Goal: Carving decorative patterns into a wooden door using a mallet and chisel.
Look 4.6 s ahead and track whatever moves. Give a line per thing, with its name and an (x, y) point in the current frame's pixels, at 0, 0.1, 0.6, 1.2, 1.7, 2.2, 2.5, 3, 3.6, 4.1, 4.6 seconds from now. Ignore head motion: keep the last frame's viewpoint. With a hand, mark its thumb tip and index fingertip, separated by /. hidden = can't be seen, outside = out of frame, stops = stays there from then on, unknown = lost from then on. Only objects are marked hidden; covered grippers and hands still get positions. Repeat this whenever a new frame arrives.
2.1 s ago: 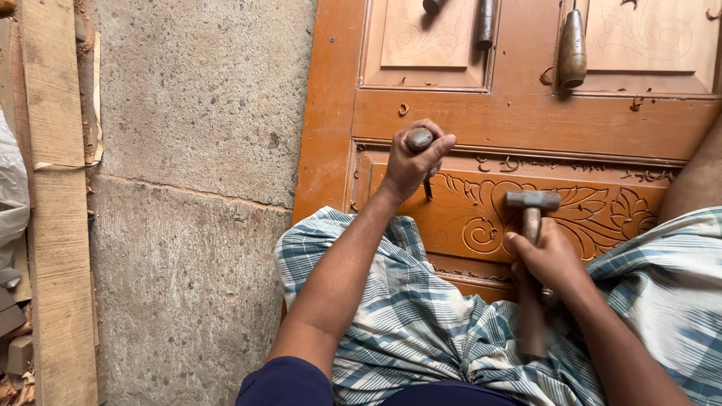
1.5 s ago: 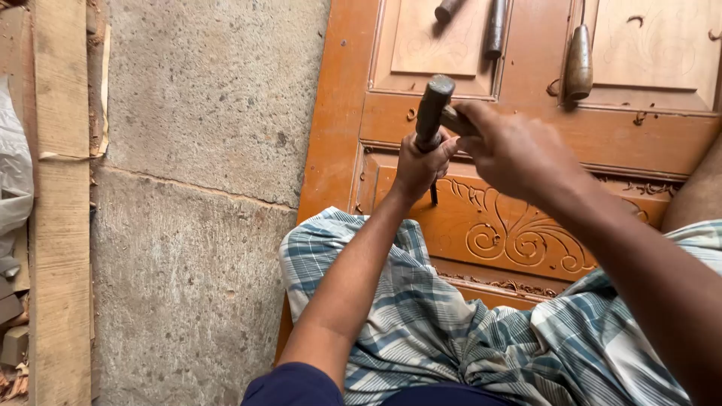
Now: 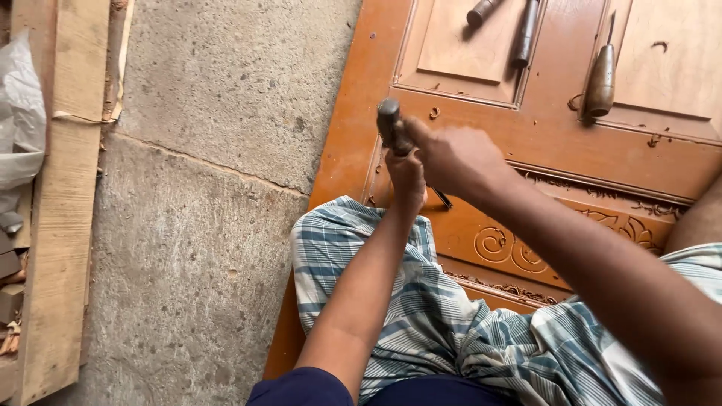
steel-headed hammer with wooden handle: (434, 152) (441, 154) (427, 158) (415, 159) (402, 159) (430, 184) (529, 226) (539, 266) (541, 267) (540, 275) (515, 231)
narrow carving chisel with dark wooden handle: (420, 176) (419, 179) (409, 178) (407, 182) (406, 191) (405, 200) (406, 181) (406, 193) (409, 204) (420, 212) (434, 215)
left hand: (419, 143)/(416, 142) (416, 145)/(411, 139) (403, 147)/(401, 144) (390, 161)/(396, 150) (388, 168)/(396, 159) (393, 181)/(396, 171) (366, 160)/(380, 152) (399, 171)/(397, 164) (423, 193)/(413, 185) (438, 203)/(432, 204) (457, 206)/(456, 205)
right hand: (413, 145)/(405, 110) (413, 151)/(401, 124) (386, 157)/(380, 118) (380, 164)/(371, 129) (379, 173)/(357, 146) (399, 194)/(385, 173) (502, 208)/(501, 197) (516, 245)/(524, 237) (516, 246)/(534, 234) (515, 250)/(533, 237) (504, 242)/(494, 207)

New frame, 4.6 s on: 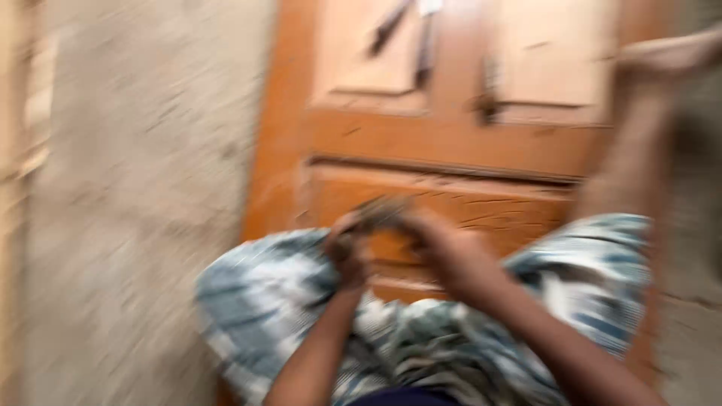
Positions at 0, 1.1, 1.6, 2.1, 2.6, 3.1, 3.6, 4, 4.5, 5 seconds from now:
steel-headed hammer with wooden handle: (423, 242) (470, 224) (436, 212) (451, 201) (423, 210) (407, 218) (380, 231) (369, 228) (362, 226) (390, 213)
narrow carving chisel with dark wooden handle: (355, 235) (395, 198) hidden hidden hidden hidden hidden hidden hidden hidden
left hand: (376, 224)/(375, 223) (375, 186)/(395, 191) unknown
right hand: (415, 254)/(402, 222) (405, 233)/(392, 222) (394, 200)/(397, 195) (386, 219)/(386, 208) (398, 237)/(378, 228) (376, 249)/(351, 252) (359, 244)/(339, 243) (354, 246)/(325, 241) (334, 241)/(301, 231) (345, 224)/(331, 218)

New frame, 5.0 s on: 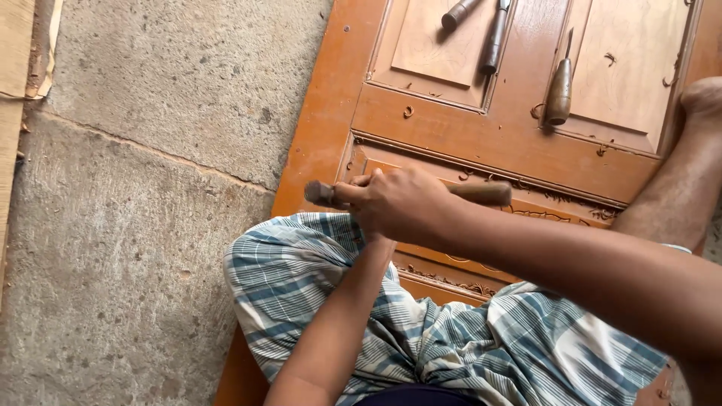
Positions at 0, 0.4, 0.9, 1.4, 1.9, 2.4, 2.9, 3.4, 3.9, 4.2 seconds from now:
steel-headed hammer with wooden handle: (400, 195) (402, 190) (383, 174) (397, 171) (433, 145) (415, 163) (522, 229) (525, 280) (525, 275) (526, 273)
narrow carving chisel with dark wooden handle: hidden hidden hidden (372, 186) (382, 184) (393, 181) (405, 178) (408, 183) (408, 195) (409, 191)
left hand: (402, 196)/(389, 180) (386, 186)/(375, 173) (372, 169)/(381, 161) (389, 168)/(387, 166) (349, 179)/(359, 174) (396, 149)/(405, 137) (401, 142)/(397, 152) (425, 159)/(422, 166) stops
right hand: (351, 200)/(337, 191) (354, 192)/(341, 177) (351, 182)/(333, 160) (361, 179)/(342, 154) (397, 171)/(387, 129) (392, 172)/(378, 143) (499, 206)/(495, 198) (508, 255)/(518, 253) (508, 249)/(517, 245) (513, 247)/(521, 242)

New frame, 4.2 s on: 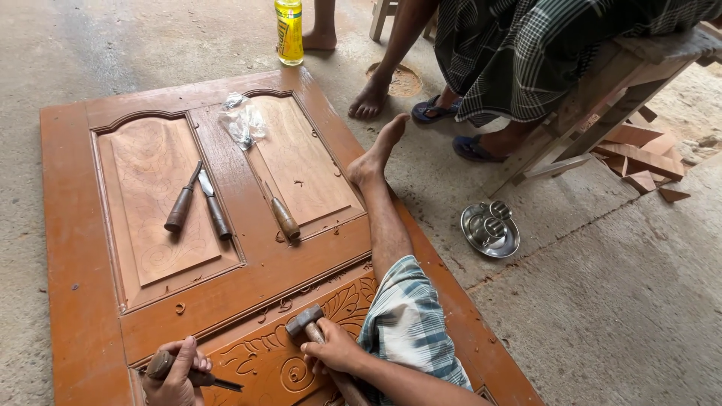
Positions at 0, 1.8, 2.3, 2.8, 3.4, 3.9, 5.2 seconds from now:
steel-headed hammer with wooden handle: (329, 356) hidden hidden (323, 318) (333, 368) (335, 378) (219, 297)
narrow carving chisel with dark wooden handle: (192, 374) (205, 332) (223, 298) (236, 317) (186, 353) (187, 356) (210, 340)
left hand: (189, 341)/(189, 348) (217, 298)/(220, 312) (242, 281)/(241, 297) (249, 300)/(251, 296) (198, 321)/(196, 330) (198, 325)/(196, 334) (220, 312)/(216, 318)

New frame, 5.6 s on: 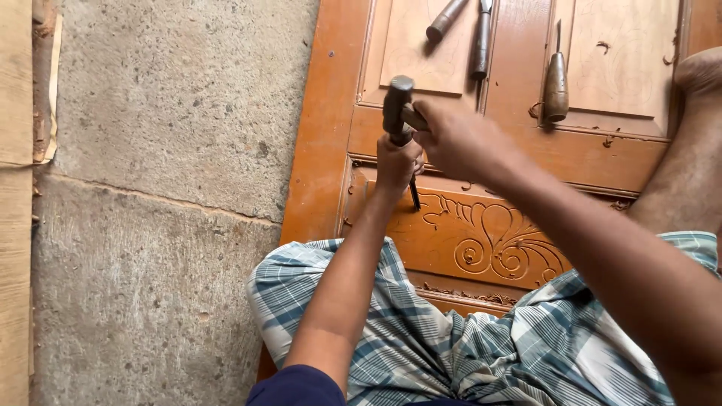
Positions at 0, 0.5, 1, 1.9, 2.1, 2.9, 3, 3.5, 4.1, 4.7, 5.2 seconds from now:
steel-headed hammer with wooden handle: (440, 131) (425, 113) (419, 125) (413, 140) (420, 153) (422, 161) (430, 159) (428, 147) (522, 258) (491, 296) (499, 314)
narrow carving chisel with dark wooden handle: (408, 169) (408, 165) (406, 178) (405, 180) (405, 179) (406, 182) (415, 182) (391, 164) (409, 152) (392, 184) (383, 169)
left hand: (425, 140)/(418, 144) (417, 144)/(416, 141) (405, 142)/(408, 150) (403, 147)/(398, 145) (401, 145)/(396, 144) (405, 147)/(395, 145) (401, 149)/(397, 147) (389, 135)/(394, 133) (393, 108)/(392, 116) (393, 148)/(390, 158) (387, 139)/(383, 147)
right hand: (417, 119)/(416, 109) (404, 108)/(407, 104) (391, 122)/(398, 116) (388, 138)/(393, 124) (389, 141)/(393, 126) (396, 159)/(396, 133) (408, 163)/(407, 133) (409, 162)/(425, 139) (509, 245)/(516, 249) (470, 259)/(481, 254) (479, 237)/(492, 230)

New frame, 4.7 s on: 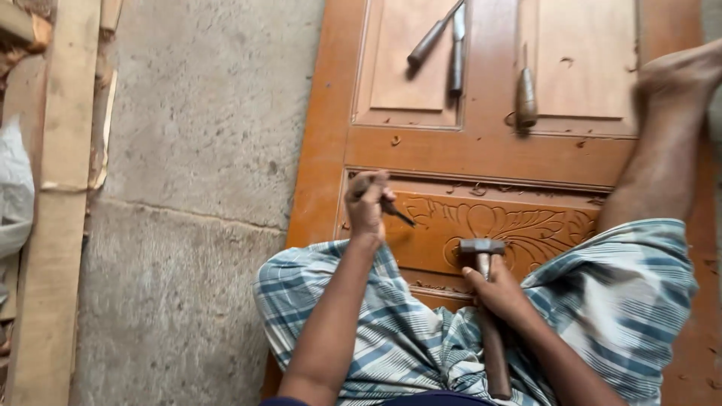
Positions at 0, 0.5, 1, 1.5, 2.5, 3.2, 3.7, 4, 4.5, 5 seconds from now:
steel-headed hammer with wooden handle: (490, 307) (490, 320) (491, 317) (494, 328) (497, 333) (472, 148) (447, 150) (444, 152) (430, 133) (421, 144)
narrow carving chisel with dark wooden handle: (381, 202) (369, 188) (384, 176) (397, 177) (415, 180) (415, 181) (410, 180) (407, 183) (405, 183) (402, 191)
left hand: (379, 170)/(378, 179) (370, 162)/(368, 169) (397, 153)/(394, 154) (420, 157)/(416, 164) (448, 168)/(439, 174) (447, 157)/(433, 166) (434, 150)/(425, 159) (429, 148)/(423, 160) (420, 155)/(419, 160) (411, 157)/(408, 159)
right hand: (465, 270)/(478, 266) (466, 246)/(479, 240) (444, 285)/(451, 270) (468, 297)/(498, 296) (474, 298)/(494, 297) (453, 152)/(451, 126) (429, 146)/(433, 125) (422, 148)/(426, 127) (410, 119)/(415, 95) (401, 154)/(404, 142)

